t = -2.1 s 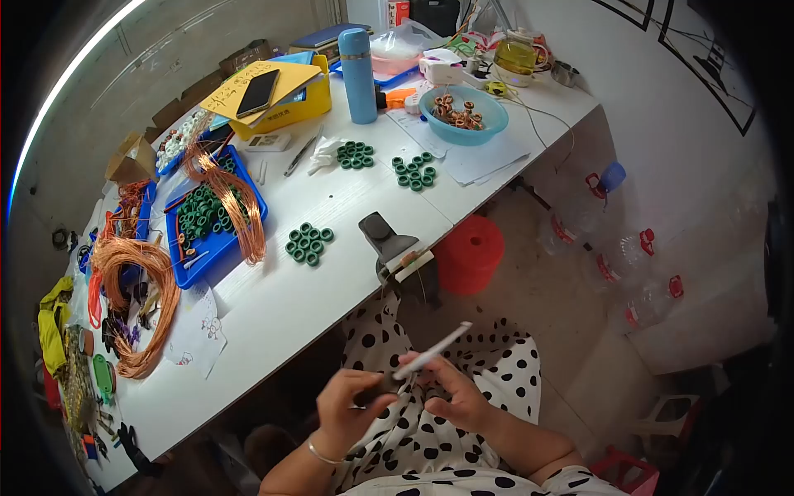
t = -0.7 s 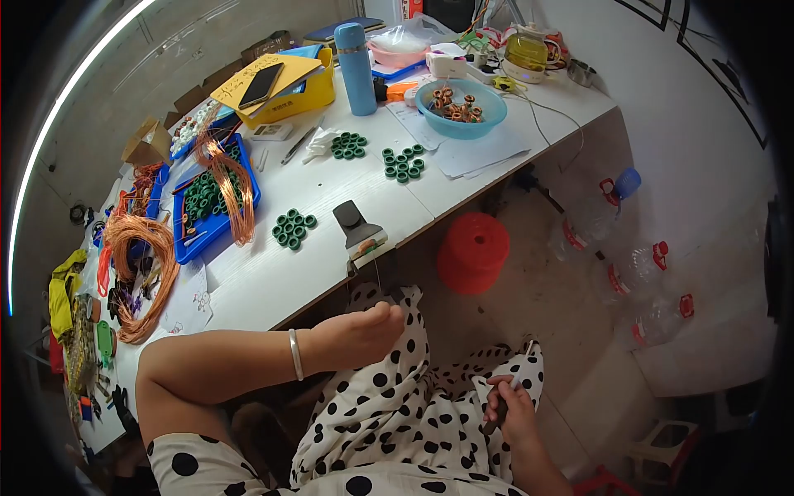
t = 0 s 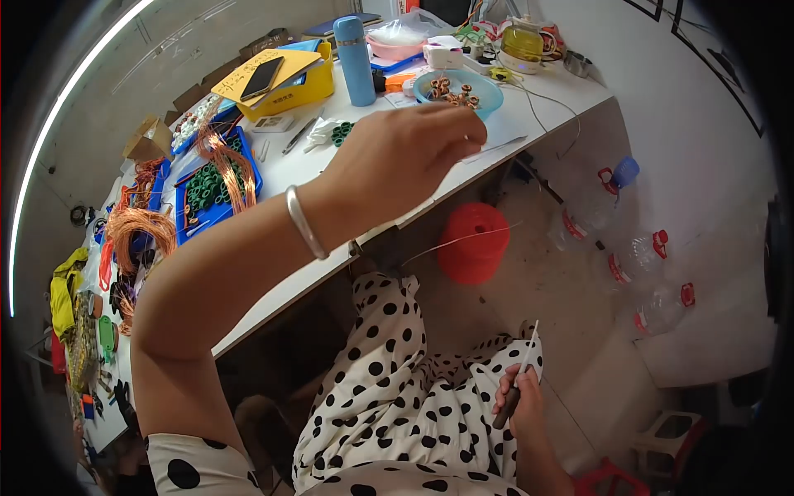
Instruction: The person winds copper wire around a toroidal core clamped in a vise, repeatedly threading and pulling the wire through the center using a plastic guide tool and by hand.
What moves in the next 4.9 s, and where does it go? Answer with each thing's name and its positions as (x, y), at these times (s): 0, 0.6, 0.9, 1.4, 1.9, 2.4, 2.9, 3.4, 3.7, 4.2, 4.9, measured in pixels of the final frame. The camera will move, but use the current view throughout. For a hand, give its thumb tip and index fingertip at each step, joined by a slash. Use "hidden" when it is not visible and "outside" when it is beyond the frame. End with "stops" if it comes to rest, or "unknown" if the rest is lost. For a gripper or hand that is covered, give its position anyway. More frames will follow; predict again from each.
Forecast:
white hook tool with dark handle: (519, 377) (516, 375) (499, 370) (421, 295) (410, 300) (522, 417) (650, 382) (645, 418) (427, 307) (420, 312) (427, 304)
single strand of copper wire: (457, 241) (453, 246) (394, 224) (345, 206) (344, 213) (343, 205) (342, 198) (359, 184) (358, 187) (352, 213) (360, 203)
left hand: (472, 157)/(472, 147) (486, 152)/(487, 148) (353, 75)/(352, 76) (313, 163)/(309, 166) (301, 165)/(298, 163) (406, 221)/(420, 216) (320, 150)/(317, 152) (322, 164)/(318, 165) (320, 171)/(317, 174) (322, 175)/(325, 174) (324, 121)/(327, 116)
right hand: (524, 372)/(509, 370) (519, 373)/(506, 369) (501, 373)/(494, 359) (423, 311)/(418, 275) (413, 320)/(407, 285) (507, 440)/(495, 420) (666, 385)/(621, 432) (649, 426)/(601, 478) (429, 328)/(427, 280) (426, 335)/(417, 295) (432, 321)/(424, 284)

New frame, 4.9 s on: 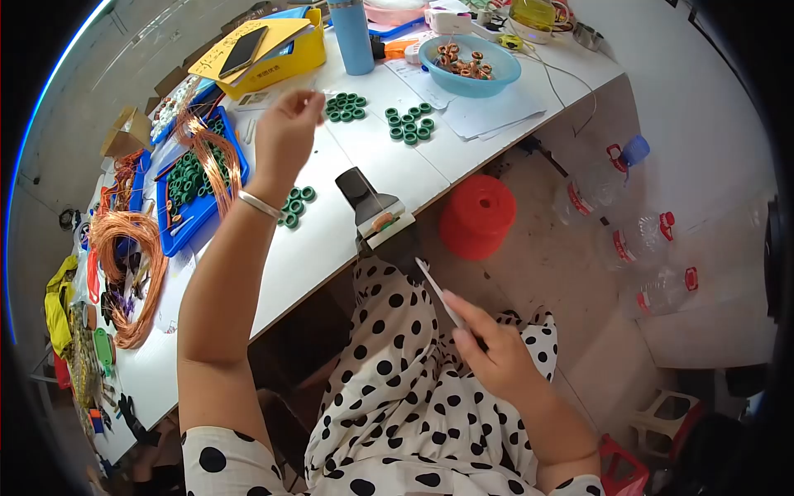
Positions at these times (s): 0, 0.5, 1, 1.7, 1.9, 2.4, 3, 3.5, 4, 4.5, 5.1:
white hook tool with dark handle: (454, 315) (495, 381) (431, 278) (496, 374) (447, 300) (487, 370) (401, 249) (418, 261) (479, 361) (445, 298) (484, 375)
single strand of copper wire: (365, 188) (451, 309) (362, 187) (354, 160) (364, 185) (434, 292) (358, 184) (359, 181) (418, 276) (362, 186) (439, 300)
left hand: (319, 95)/(322, 87) (407, 261)/(425, 257) (334, 133)/(331, 135) (340, 94)/(338, 83) (331, 109)/(327, 114) (397, 237)/(409, 232) (339, 149)/(337, 151) (307, 111)/(311, 110) (380, 225)/(390, 212) (319, 118)/(316, 120) (411, 272)/(421, 258)
right hand: (460, 333)/(450, 292) (505, 407)/(494, 371) (439, 292)/(423, 249) (497, 391)/(491, 358) (453, 319)/(441, 278) (490, 392)/(482, 354) (411, 275)/(397, 230) (430, 286)/(415, 245) (479, 381)/(473, 338) (450, 316)/(441, 274) (488, 391)/(480, 353)

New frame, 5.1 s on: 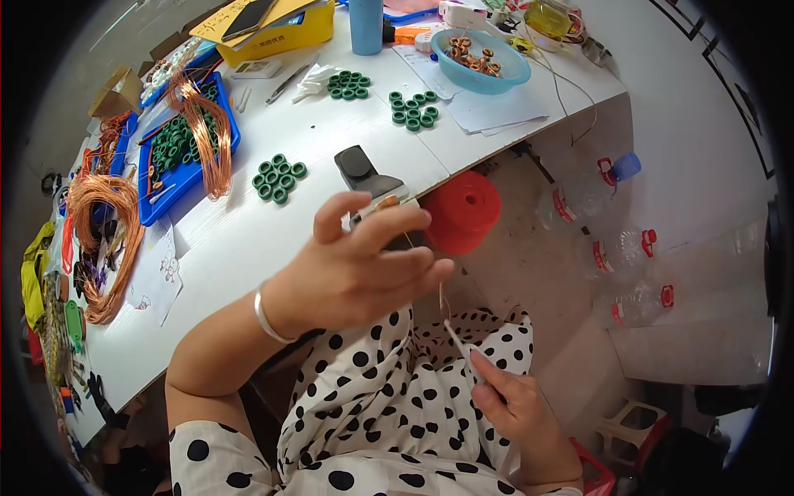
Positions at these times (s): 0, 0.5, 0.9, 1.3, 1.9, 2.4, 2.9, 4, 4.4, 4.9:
white hook tool with dark handle: (476, 372) (415, 247) (473, 355) (453, 306) (469, 322) (493, 366) (425, 263) (430, 266) (421, 259) (408, 240)
single strand of copper wire: (442, 293) (363, 161) (425, 265) (355, 158) (415, 241) (417, 230) (363, 170) (368, 159) (346, 128) (351, 165)
left hand: (420, 260)/(436, 246) (355, 133)/(350, 125) (391, 210)/(396, 194) (332, 105)/(335, 105) (382, 180)/(381, 158) (429, 262)/(455, 248) (348, 122)/(346, 117) (357, 111)/(359, 107) (335, 100)/(334, 83) (342, 137)/(333, 130)
right hand: (478, 388)/(474, 349) (427, 269)/(413, 222) (475, 370)/(473, 326) (459, 324)/(454, 282) (471, 346)/(466, 298) (493, 390)/(489, 354) (436, 285)/(426, 238) (439, 289)/(431, 241) (429, 283)/(420, 234) (418, 271)/(414, 215)

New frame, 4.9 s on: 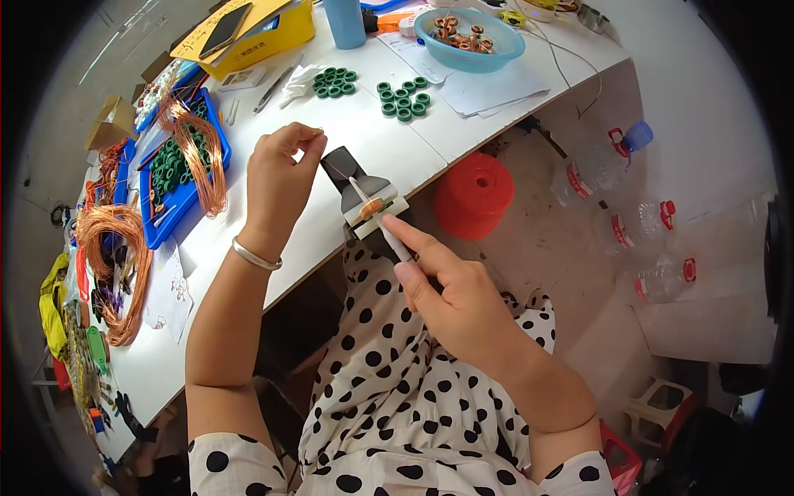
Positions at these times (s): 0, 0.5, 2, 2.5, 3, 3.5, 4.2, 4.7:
white hook tool with dark handle: (397, 246) (469, 350) (452, 330) (411, 276) (422, 280) (442, 316) (496, 327) (549, 294)
green toroidal core with copper winding: (372, 208) (372, 208) (372, 208) (372, 208) (372, 208) (372, 206) (387, 250) (400, 286)
single strand of copper wire: (339, 167) (428, 268) (420, 271) (345, 196) (361, 177) (394, 228) (423, 243) (447, 256)
left hand: (324, 140)/(316, 134) (396, 241)/(426, 234) (397, 231)/(413, 227) (340, 173)/(340, 160) (364, 159)/(368, 144) (379, 210)/(368, 196) (423, 389)/(432, 361) (391, 306)/(390, 290)
right hand: (411, 277)/(401, 218) (474, 367)/(467, 323) (460, 348)/(449, 302) (417, 305)/(407, 254) (432, 303)/(421, 256) (453, 342)/(441, 292) (488, 329)/(467, 335) (519, 311)/(490, 277)

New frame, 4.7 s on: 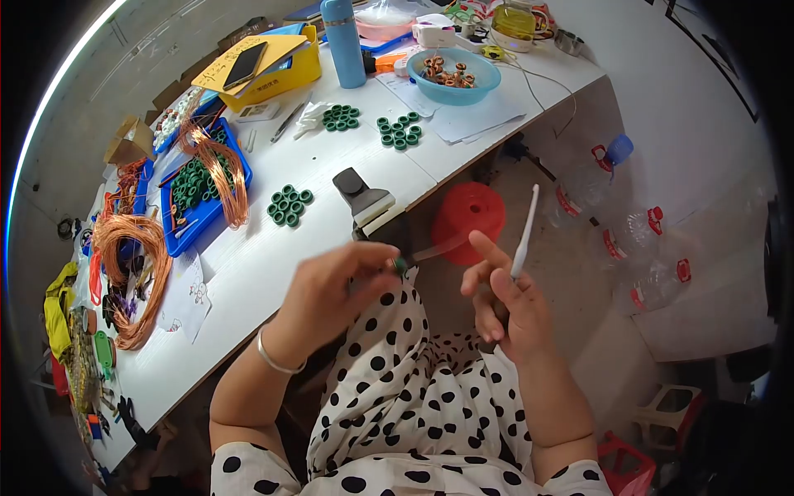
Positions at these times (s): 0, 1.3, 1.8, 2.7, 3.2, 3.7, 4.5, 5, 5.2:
white hook tool with dark handle: (517, 263) (426, 275) (451, 325) (469, 388) (472, 376) (411, 266) (531, 429) (409, 257) (414, 271)
green toroidal core with copper winding: (398, 265) (373, 211) stops
single strand of copper wire: (437, 249) (420, 188) (414, 191) (387, 247) (428, 171) (348, 196) (402, 237) (352, 198) (333, 196)
left hand: (391, 280)/(390, 265) (378, 225)/(368, 184) (356, 264)/(350, 242) (422, 318)/(436, 298) (461, 123)/(459, 117) (324, 158)/(320, 159) (430, 266)/(453, 266) (319, 154)/(314, 155) (300, 158)/(300, 156)
right hand: (494, 278)/(468, 253) (437, 281)/(415, 266) (433, 337)/(414, 319) (457, 396)/(442, 394) (472, 382)/(459, 372) (417, 280)/(406, 242) (535, 436)/(518, 418) (412, 272)/(400, 232) (415, 296)/(405, 255)

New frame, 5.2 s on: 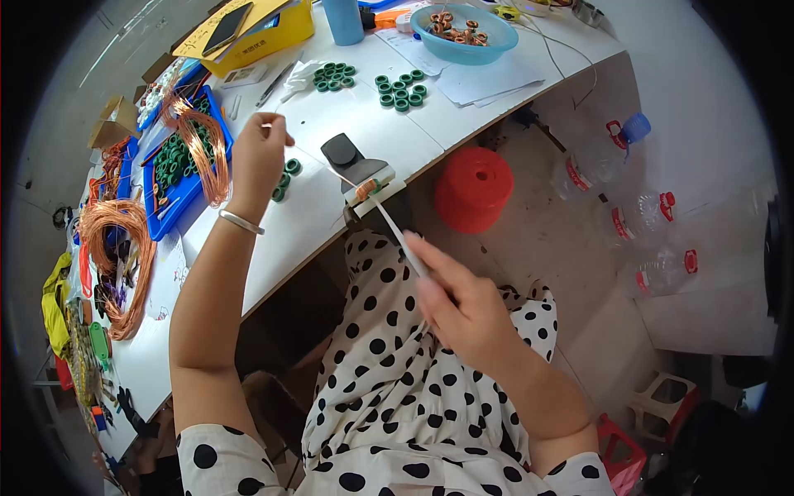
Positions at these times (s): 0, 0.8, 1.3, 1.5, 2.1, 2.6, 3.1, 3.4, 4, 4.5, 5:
white hook tool with dark handle: (416, 262) (394, 224) (534, 388) (446, 280) (522, 390) (404, 235) (443, 271) (434, 261) (406, 236) (391, 215) (496, 367)
single strand of copper wire: (325, 164) (339, 160) (350, 153) (355, 150) (445, 301) (347, 154) (550, 239) (238, 143) (550, 239) (352, 153) (444, 291)
left hand: (285, 123)/(285, 122) (308, 125)/(305, 127) (402, 138)/(408, 127) (307, 75)/(308, 72) (401, 208)/(412, 194) (256, 76)/(267, 62) (490, 67)/(518, 72) (254, 30)/(273, 18) (515, 13)/(528, 5) (306, 94)/(303, 99) (405, 251)/(419, 249)
right hand: (417, 292)/(406, 241) (408, 258)/(393, 209) (520, 390)/(509, 359) (456, 298)/(443, 258) (514, 396)/(506, 366) (415, 257)/(396, 210) (448, 291)/(438, 247) (445, 284)/(432, 240) (422, 260)/(397, 212) (411, 242)/(387, 194) (498, 377)/(488, 342)

